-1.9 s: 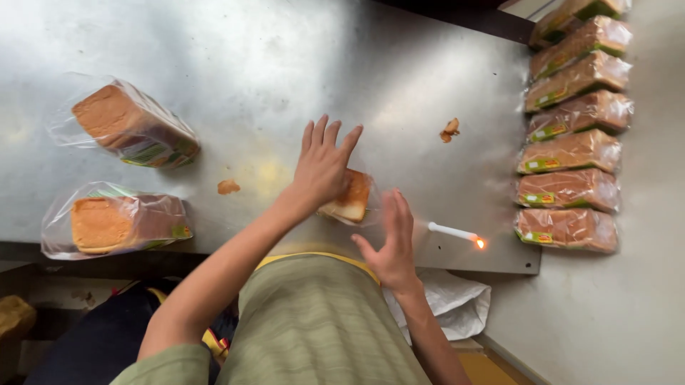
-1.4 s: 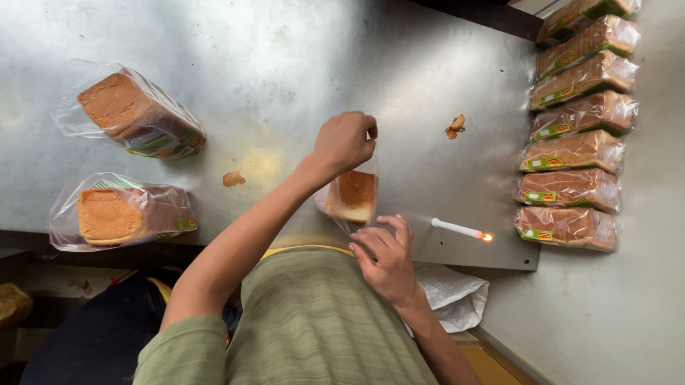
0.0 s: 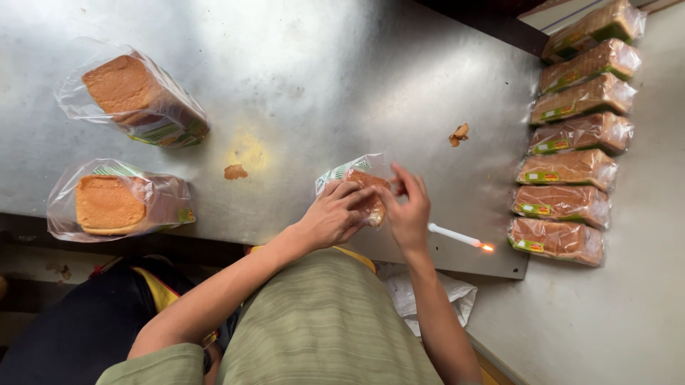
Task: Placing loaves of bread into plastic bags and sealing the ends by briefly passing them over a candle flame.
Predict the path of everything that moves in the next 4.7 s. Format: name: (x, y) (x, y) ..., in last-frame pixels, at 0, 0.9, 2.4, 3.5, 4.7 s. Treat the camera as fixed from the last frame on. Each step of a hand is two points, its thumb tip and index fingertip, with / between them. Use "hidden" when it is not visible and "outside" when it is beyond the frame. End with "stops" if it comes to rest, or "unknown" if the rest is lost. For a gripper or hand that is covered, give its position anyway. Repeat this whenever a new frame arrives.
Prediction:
bagged bread loaf: (355, 190) (364, 183) (328, 188) (368, 194) (354, 200)
left hand: (362, 226)/(367, 216) (368, 191)/(361, 187) (294, 183)/(317, 177) (323, 184)/(328, 180) (304, 169)/(316, 162)
right hand: (376, 187)/(386, 170) (368, 200)/(365, 190) (357, 202)/(351, 184) (393, 206)/(389, 186) (385, 213)/(382, 194)

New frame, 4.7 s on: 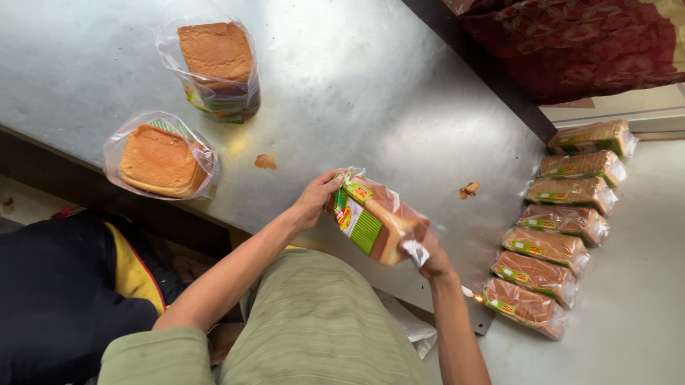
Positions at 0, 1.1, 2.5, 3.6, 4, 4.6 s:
bagged bread loaf: (377, 219) (392, 196) (385, 195) stops
left hand: (341, 177)/(351, 174) (385, 150)/(383, 150) (361, 177)/(365, 175) (374, 232)/(378, 208) (379, 217)/(380, 212) (381, 201)/(378, 191)
right hand: (403, 240)/(400, 222) (410, 237)/(413, 235) (404, 216)/(407, 204) (374, 219)/(378, 209) (400, 172)/(413, 158) (381, 199)/(376, 188)

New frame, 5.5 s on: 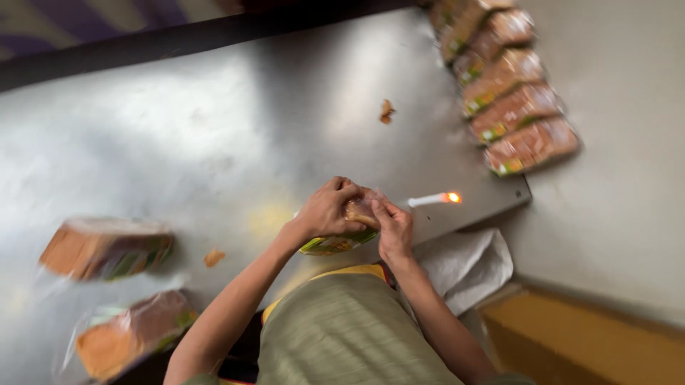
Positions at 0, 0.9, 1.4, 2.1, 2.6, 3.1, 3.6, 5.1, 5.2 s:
bagged bread loaf: (345, 227) (403, 229) (404, 230) (410, 251) (545, 239) (552, 184) hidden (542, 184) (542, 184)
bagged bread loaf: (133, 334) (133, 334) (133, 334) (133, 334) (133, 334) (133, 334) (133, 334) (297, 240) (297, 241)
left hand: (360, 226)/(359, 193) (433, 224)/(432, 199) (431, 225)/(429, 202) (415, 276)/(428, 241) (543, 283)/(570, 248) (395, 262)/(393, 252) (244, 299)/(222, 290) (253, 216)/(247, 221) (247, 211)/(242, 218)
right hand: (375, 202)/(367, 199) (445, 209)/(436, 209) (444, 209)/(435, 210) (434, 249)/(431, 243) (571, 264)/(558, 235) (592, 202)/(561, 191) (432, 230)/(431, 242) (307, 288)/(297, 279) (310, 293)/(306, 288)

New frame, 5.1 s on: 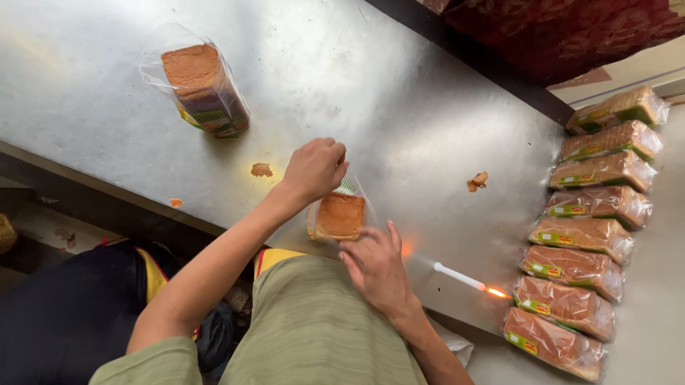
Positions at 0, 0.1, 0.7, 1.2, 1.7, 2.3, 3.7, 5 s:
bagged bread loaf: (338, 214) (338, 215) (340, 214) (340, 215) (339, 209) (340, 208) (444, 283) (433, 251)
left hand: (345, 167)/(337, 166) (346, 159)/(337, 160) (320, 214)/(328, 209) (339, 259)/(345, 226) (350, 239)/(350, 231) (343, 222)/(343, 214) (464, 302)/(469, 279) (397, 276)/(416, 257)
right hand: (343, 259)/(343, 246) (341, 266)/(342, 259) (353, 226)/(350, 216) (348, 256)/(342, 229) (354, 193)/(365, 175) (351, 216)/(342, 208) (475, 293)/(468, 292) (423, 262)/(418, 250)

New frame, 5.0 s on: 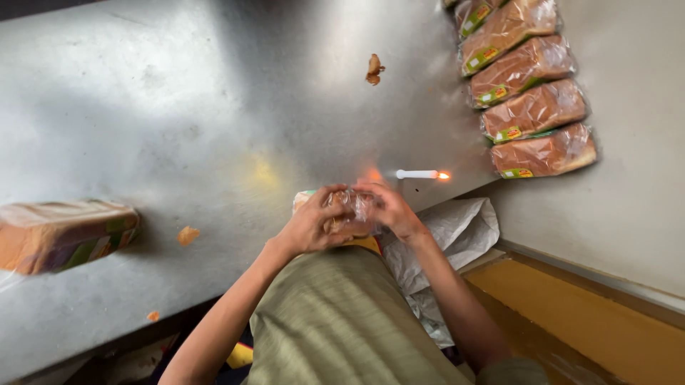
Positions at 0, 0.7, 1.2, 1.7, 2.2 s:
bagged bread loaf: (340, 212) outside outside outside outside
right hand: (364, 202)/(358, 190) outside outside outside (307, 175)/(273, 154)

